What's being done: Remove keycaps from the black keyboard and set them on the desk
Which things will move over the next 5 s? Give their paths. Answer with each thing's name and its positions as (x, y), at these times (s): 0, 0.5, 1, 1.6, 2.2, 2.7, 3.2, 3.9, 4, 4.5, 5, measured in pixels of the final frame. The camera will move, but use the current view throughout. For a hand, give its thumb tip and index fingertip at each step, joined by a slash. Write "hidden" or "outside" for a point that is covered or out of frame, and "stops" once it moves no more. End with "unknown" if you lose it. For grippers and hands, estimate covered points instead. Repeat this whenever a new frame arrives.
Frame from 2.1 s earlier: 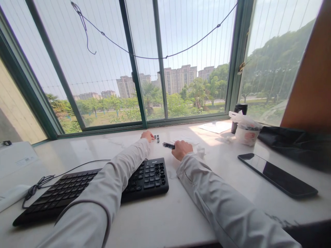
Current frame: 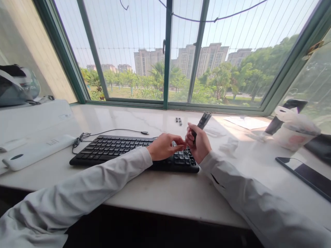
black keycap puller: (200, 126) (203, 130) (201, 133) (198, 133) (202, 138) (192, 128) (190, 130) (193, 133) stops
black keycap: hidden hidden hidden hidden hidden (180, 134) (176, 132) (169, 130) (169, 126) (174, 120) (179, 121)
left hand: (187, 147)/(185, 149) (185, 149)/(182, 151) (182, 153)/(180, 154) (187, 156)/(185, 155) (186, 155)/(184, 154) (180, 134)/(180, 133) (178, 136)/(178, 130) (170, 132)/(170, 130) (170, 129)/(169, 127) (174, 122)/(174, 121) (177, 124)/(177, 122)
right hand: (188, 123)/(191, 131) (191, 125)/(193, 133) (188, 131)/(191, 138) (184, 132)/(190, 143) (185, 141)/(193, 152) (182, 130)/(185, 136) (179, 133)/(181, 137) (195, 136)/(196, 138) (196, 136)/(197, 137) (200, 138)/(199, 138) (199, 137)/(199, 137)

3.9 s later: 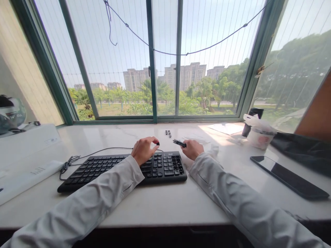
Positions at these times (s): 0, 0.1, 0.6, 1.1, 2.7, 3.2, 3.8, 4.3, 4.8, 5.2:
black keycap puller: (180, 143) (180, 143) (182, 143) (182, 143) (182, 136) (183, 137) (183, 140) (184, 142) (182, 144) (181, 144)
black keycap: (158, 144) (158, 140) (163, 133) (168, 134) stops
left hand: (159, 146)/(159, 144) (159, 143)/(158, 141) (164, 135)/(163, 134) (167, 136)/(167, 134) (169, 138)/(168, 135) (174, 157)/(171, 160) (174, 164)/(174, 166) (173, 168)/(171, 170) (170, 168)/(169, 170) (170, 170)/(171, 174)
right hand: (182, 146)/(184, 148) (183, 146)/(185, 147) (187, 147)/(187, 148) (187, 147)/(186, 147) (180, 136)/(179, 142) (175, 135)/(175, 140) (179, 132)/(179, 141) (176, 138)/(182, 150) (174, 140)/(177, 150) (174, 141)/(179, 154)

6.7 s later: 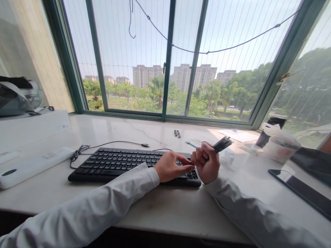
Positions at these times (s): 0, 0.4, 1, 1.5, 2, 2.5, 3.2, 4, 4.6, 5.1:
black keycap puller: (217, 147) (218, 144) (215, 143) (210, 144) (209, 144) (212, 139) (191, 141) stops
black keycap: hidden (190, 160) (189, 158) (189, 161) (189, 162) (187, 154) (178, 146) (174, 139) (175, 136) (176, 135)
left hand: (196, 168)/(192, 169) (196, 164)/(189, 162) (195, 159)/(191, 156) (195, 163)/(188, 159) (194, 167)/(187, 162) (189, 158)/(185, 153) (181, 148)/(180, 144) (175, 143)/(174, 139) (175, 139)/(175, 136) (175, 138)/(175, 135)
right hand: (201, 144)/(208, 158) (209, 139)/(209, 152) (207, 137)/(208, 149) (205, 137)/(208, 147) (205, 136)/(208, 149) (203, 134)/(207, 144) (181, 147)/(180, 150) (198, 143)/(197, 145) stops

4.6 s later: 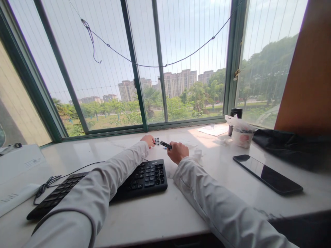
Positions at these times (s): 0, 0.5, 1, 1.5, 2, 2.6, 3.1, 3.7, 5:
black keycap puller: (166, 145) (165, 146) (165, 146) (165, 146) (166, 146) (166, 146) (168, 144) (171, 139) (155, 145)
left hand: (155, 147)/(155, 144) (155, 147)/(155, 144) (154, 145)/(155, 143) (155, 145)/(157, 143) (156, 145)/(156, 144) (156, 145)/(156, 143) (155, 144)/(153, 143) (147, 158)/(146, 159) (149, 162)/(150, 163)
right hand: (169, 148)/(170, 149) (169, 148)/(170, 149) (169, 148)/(170, 149) (169, 148)/(170, 150) (169, 149)/(170, 150) (169, 149)/(170, 149) (170, 146)/(171, 148) (163, 138)/(165, 142) (148, 142)/(150, 150)

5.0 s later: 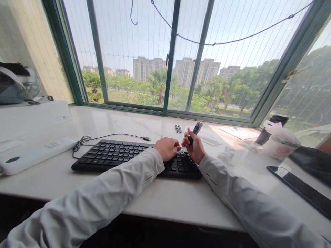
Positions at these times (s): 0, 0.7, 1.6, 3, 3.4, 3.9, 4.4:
black keycap puller: (194, 133) (193, 133) (192, 133) (196, 130) (191, 132) (190, 134) (190, 139)
black keycap: hidden hidden hidden (178, 134) (179, 134) (176, 135) (167, 121)
left hand: (181, 148)/(178, 148) (180, 149)/(178, 150) (179, 149)/(177, 149) (179, 133)/(180, 132) (180, 137)/(181, 133) (177, 138)/(177, 135) (168, 126)/(167, 124)
right hand: (188, 127)/(186, 136) (186, 129)/(186, 138) (183, 130)/(186, 138) (186, 132)/(187, 135) (181, 136)/(180, 138) (186, 135)/(183, 138) (195, 144)/(194, 144)

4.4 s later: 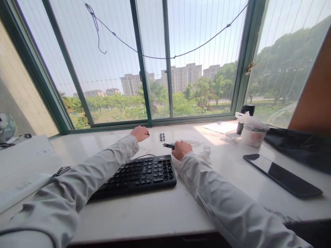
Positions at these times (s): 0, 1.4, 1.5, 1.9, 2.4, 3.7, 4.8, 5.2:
black keycap puller: (170, 146) (168, 148) (167, 148) (167, 146) (173, 135) (163, 143) stops
black keycap: (146, 133) (158, 135) stops
left hand: (149, 138)/(148, 136) (159, 136)/(158, 135) (159, 136)/(157, 134) (158, 133)/(157, 131) (157, 152)/(157, 155) (155, 161)/(152, 163) (157, 161)/(157, 161) (157, 162)/(158, 162)
right hand: (175, 150)/(175, 150) (174, 150)/(174, 149) (174, 150)/(174, 149) (173, 148)/(174, 148) (164, 134)/(164, 140) (154, 143)/(156, 148) (156, 141)/(162, 149) (155, 141)/(162, 149)

